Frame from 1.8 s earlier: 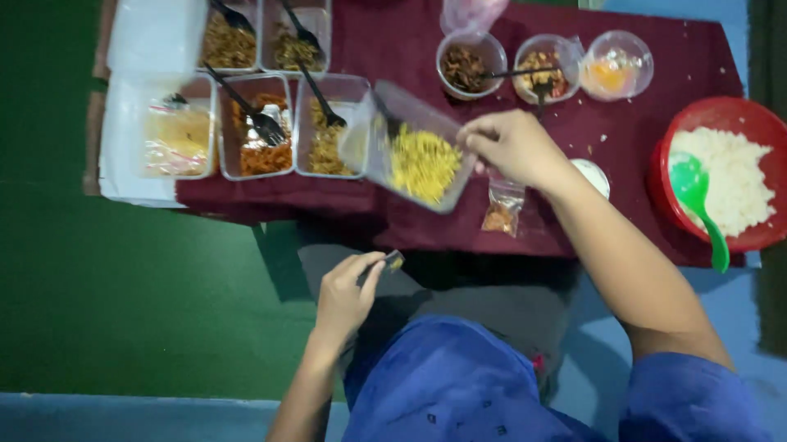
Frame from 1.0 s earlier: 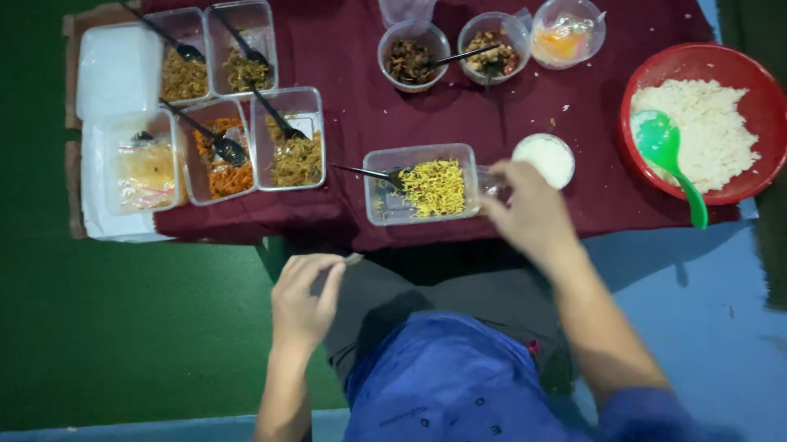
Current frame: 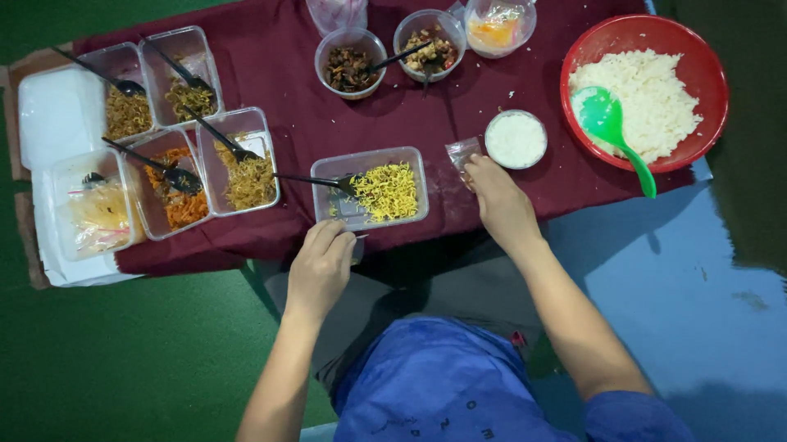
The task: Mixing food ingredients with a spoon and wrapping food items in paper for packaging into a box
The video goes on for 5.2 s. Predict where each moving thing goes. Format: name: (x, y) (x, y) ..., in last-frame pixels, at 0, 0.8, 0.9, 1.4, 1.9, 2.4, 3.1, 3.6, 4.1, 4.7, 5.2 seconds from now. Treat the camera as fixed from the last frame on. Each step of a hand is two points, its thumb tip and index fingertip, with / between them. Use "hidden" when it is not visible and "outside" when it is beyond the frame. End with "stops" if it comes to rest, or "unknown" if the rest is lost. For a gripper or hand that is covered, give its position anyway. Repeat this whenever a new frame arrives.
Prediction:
black plastic spork: (322, 182) (322, 182) (322, 182) (322, 182) (322, 182) (315, 179) (413, 171) (415, 176) (414, 176) (395, 187) (414, 169)
small zip bag for yellow noodles: (358, 248) (386, 242) (391, 236) (374, 224) (363, 196) (315, 204) (345, 198) (341, 199) (341, 196) (346, 201) (352, 197)
small zip bag of orange food: (465, 158) (444, 174) stops
left hand: (354, 238)/(350, 235) (383, 247)/(381, 245) (392, 255)/(388, 249) (361, 213)/(359, 221) (350, 208)/(348, 199) (327, 210)/(322, 210) (343, 206)/(342, 201) (337, 208)/(337, 203) (340, 198)/(334, 198) (341, 204)/(339, 200) (357, 196)/(352, 194)
right hand: (475, 184)/(469, 168) (392, 258)/(392, 241) (386, 253)/(390, 239) (376, 208)/(374, 204) (377, 185)/(367, 179) (334, 192)/(325, 175) (411, 170)/(410, 166) (429, 168)/(419, 168) (441, 171)/(435, 166) (416, 185)/(411, 174) (440, 166)/(436, 157)

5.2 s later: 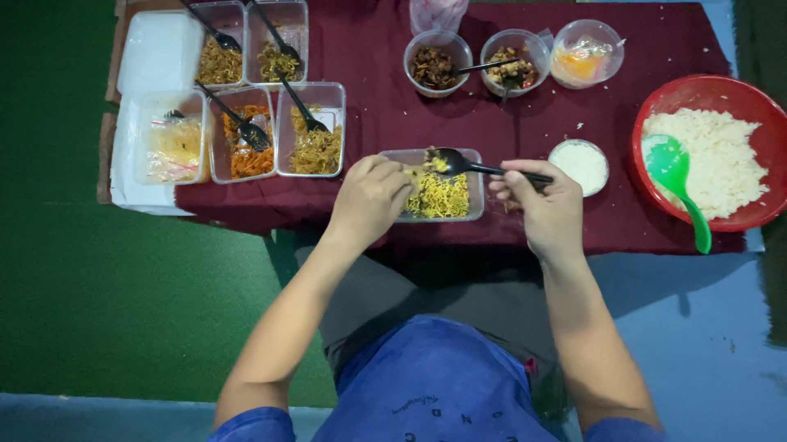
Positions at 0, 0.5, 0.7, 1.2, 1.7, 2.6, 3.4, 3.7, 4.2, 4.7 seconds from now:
black plastic spork: (482, 168) (437, 191) (442, 191) (436, 171) (487, 155) (504, 158) (467, 176) (477, 177) (493, 156) (417, 168)
small zip bag for yellow noodles: (412, 183) (419, 189) (419, 189) (419, 189) (418, 189) (408, 190) (401, 190) (401, 187) (429, 182) (433, 185)
left hand: (416, 183)/(413, 180) (423, 189)/(420, 185) (428, 199)/(425, 196) (422, 187)/(423, 185) (415, 177)/(412, 174) (399, 193)/(401, 189) (402, 193)/(406, 192) (400, 191)/(402, 189) (424, 183)/(422, 180) (428, 192)/(424, 185)
right hand: (506, 172)/(503, 163) (472, 191)/(467, 186) (464, 185)/(459, 178) (450, 183)/(447, 175) (518, 158)/(509, 161) (483, 195)/(476, 196) (499, 182)/(492, 181) (511, 186)/(504, 180) (531, 164)/(525, 161) (479, 183)/(473, 181)

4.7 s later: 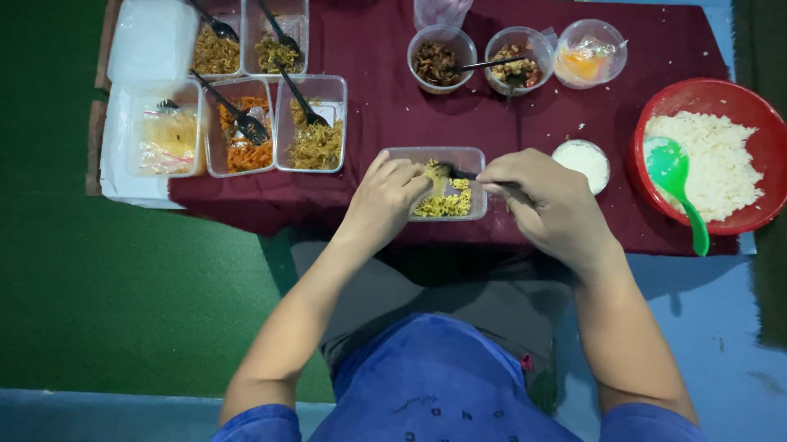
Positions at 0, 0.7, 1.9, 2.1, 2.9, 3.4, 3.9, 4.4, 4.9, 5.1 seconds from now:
black plastic spork: (469, 176) (483, 180) (477, 176) (468, 182) (468, 182) (483, 182) (475, 183) (488, 186) (465, 197) (474, 199)
small zip bag for yellow noodles: (434, 183) (423, 194) (429, 183) (429, 189) (403, 183) (410, 177) (432, 187) (420, 182) (451, 216) (466, 231)
left hand: (429, 190)/(425, 183) (422, 185)/(419, 181) (428, 186)/(427, 180) (426, 191)/(425, 182) (397, 188)/(404, 180) (408, 183)/(407, 181) (432, 192)/(425, 185) (409, 169)/(401, 170) (428, 186)/(431, 179) (467, 230)/(472, 224)
right hand: (486, 183)/(479, 181) (496, 173)/(492, 170) (505, 180)/(503, 175) (481, 194)/(476, 189) (490, 181)/(484, 176) (522, 181)/(516, 176) (490, 188)/(484, 186) (519, 184)/(515, 180) (471, 228)/(495, 201) (471, 236)/(466, 220)

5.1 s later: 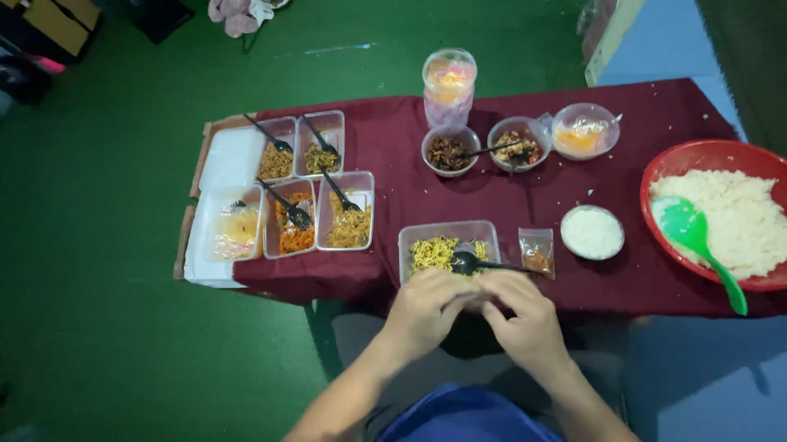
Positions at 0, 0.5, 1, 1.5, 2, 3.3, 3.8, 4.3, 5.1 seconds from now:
clear rectangular tub of yellow noodles: (449, 252) (449, 252) (449, 252) (450, 252) (405, 209) (373, 141) stops
black plastic spork: (488, 265) (488, 265) (488, 265) (488, 265) (436, 215) (397, 143) stops
small zip bag for yellow noodles: (476, 295) (466, 310) (462, 315) (486, 318) (516, 312) (493, 313) (456, 279) (446, 272) (448, 263)
small zip bag of orange food: (536, 252) (536, 252) (536, 252) (536, 252) (536, 252) (536, 252) (536, 252) (529, 254) (478, 261)
left hand: (474, 293)/(479, 287) (462, 306)/(463, 301) (459, 313)/(460, 312) (406, 235)/(401, 227) (348, 211)/(358, 210) (479, 327)/(480, 285) (457, 271)/(460, 273) (456, 275)/(450, 271) (473, 275)/(467, 260)
right hand: (484, 299)/(477, 284) (471, 306)/(470, 305) (472, 317)/(470, 319) (496, 317)/(495, 313) (527, 310)/(528, 307) (499, 311)/(500, 310) (539, 263)/(567, 248) (523, 276)/(534, 262) (508, 279)/(541, 262)

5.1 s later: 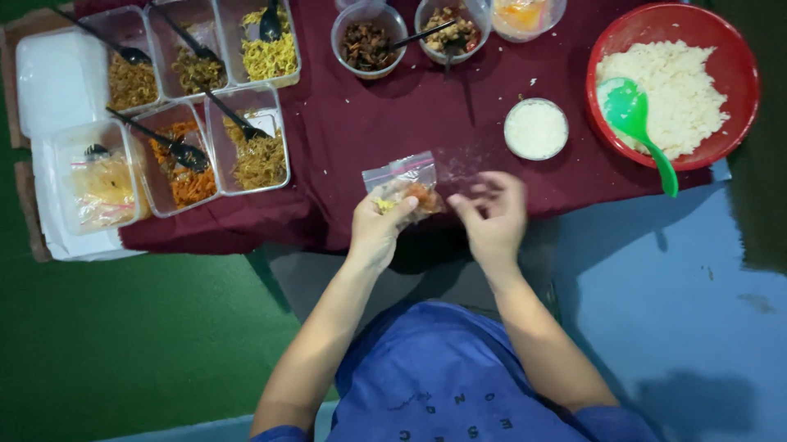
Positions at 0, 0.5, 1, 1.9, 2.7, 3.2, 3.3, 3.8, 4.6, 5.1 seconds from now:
small zip bag for yellow noodles: (385, 190) (371, 190) (368, 188) (641, 179) outside outside outside outside stops
small zip bag of orange food: (418, 184) (404, 177) (404, 171) (706, 209) outside outside outside outside stops
small round cup of rice: (536, 129) (534, 127) (494, 170) outside outside outside outside outside outside outside
left hand: (415, 198)/(406, 181) (394, 186)/(390, 173) (353, 175)/(385, 166) (774, 248)/(724, 180) outside outside outside outside outside outside
right hand: (452, 196)/(485, 173) (498, 151)/(579, 103) (464, 195)/(531, 142) outside outside outside outside outside outside outside

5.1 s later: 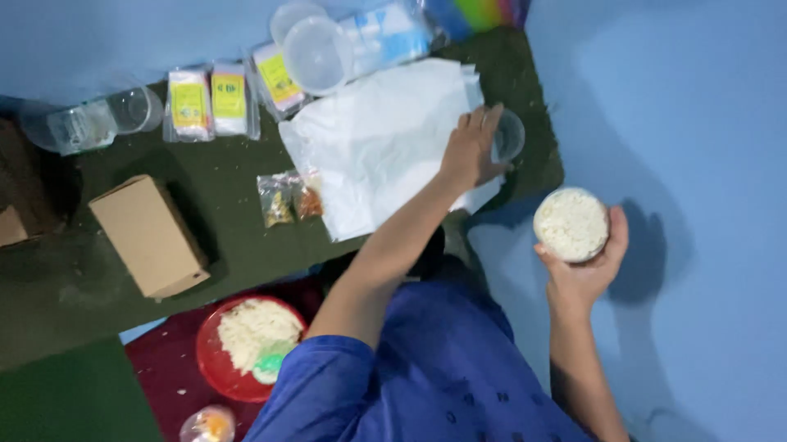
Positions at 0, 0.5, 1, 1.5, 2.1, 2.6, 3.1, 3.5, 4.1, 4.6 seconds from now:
small round cup of rice: (571, 225) (568, 193) (560, 181) (563, 184) (552, 179) (520, 190) (481, 201) (476, 149) (388, 148) (389, 152)
small white paper strip: (483, 196) (483, 196) (483, 196) (487, 190) (473, 189) (194, 125) (199, 119) stops
left hand: (510, 169)/(499, 104) (399, 162)/(375, 138) (350, 165)/(330, 144) (470, 219)/(470, 203) (461, 197)/(461, 186) (200, 143)/(205, 149) (328, 186)/(318, 178) (434, 218)/(424, 178) (397, 229)/(395, 203) (379, 190)/(363, 158)
right hand: (530, 245)/(618, 213) (543, 217)/(616, 172) (536, 199)/(606, 163) (540, 205)/(605, 170) (538, 204)/(587, 160) (506, 219)/(557, 168) (475, 244)/(506, 183) (501, 162)/(490, 125) (385, 181)/(383, 124) (395, 181)/(416, 128)

